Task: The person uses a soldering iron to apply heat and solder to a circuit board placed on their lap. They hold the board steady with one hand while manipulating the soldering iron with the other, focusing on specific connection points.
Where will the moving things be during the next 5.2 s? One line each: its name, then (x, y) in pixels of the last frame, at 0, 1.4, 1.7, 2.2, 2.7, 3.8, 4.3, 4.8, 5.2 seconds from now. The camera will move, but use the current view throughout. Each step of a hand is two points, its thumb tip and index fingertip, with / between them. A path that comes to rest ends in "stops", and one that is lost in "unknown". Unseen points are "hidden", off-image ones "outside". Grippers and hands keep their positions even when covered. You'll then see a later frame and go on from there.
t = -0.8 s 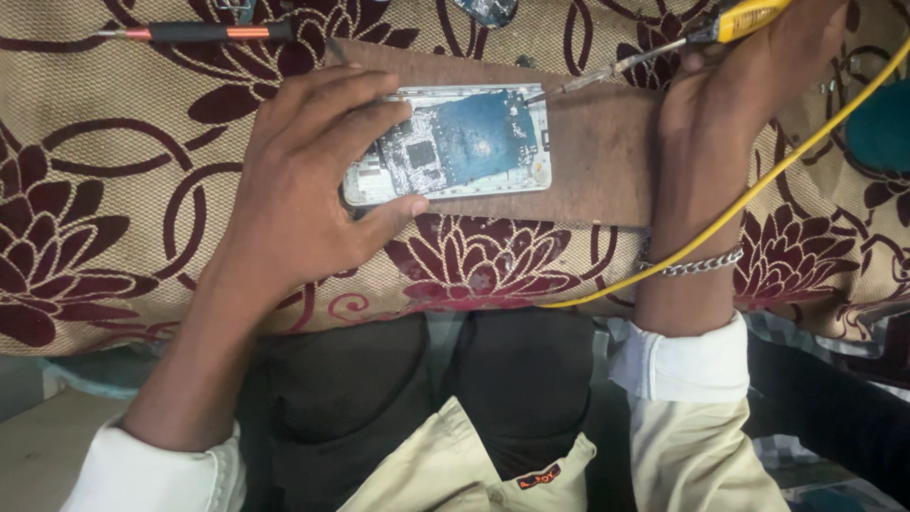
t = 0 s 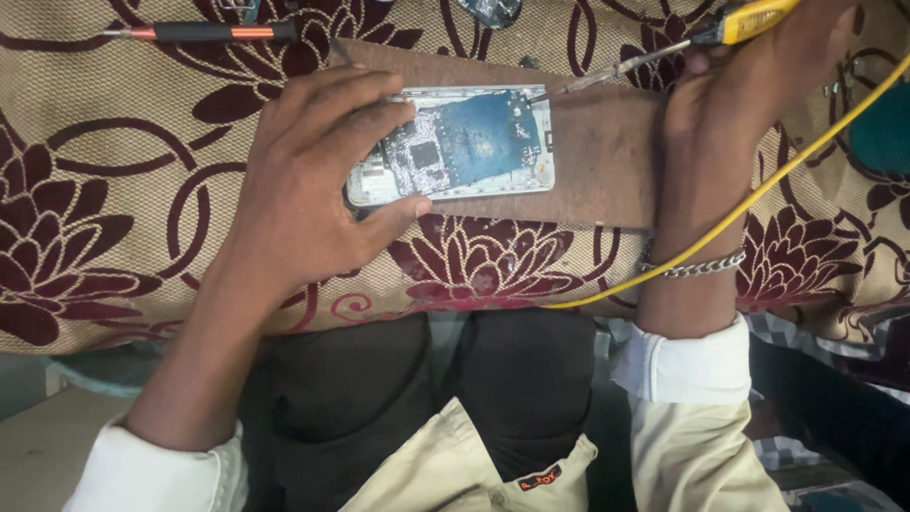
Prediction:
right hand: outside outside outside outside (827, 2)/outside outside outside outside outside

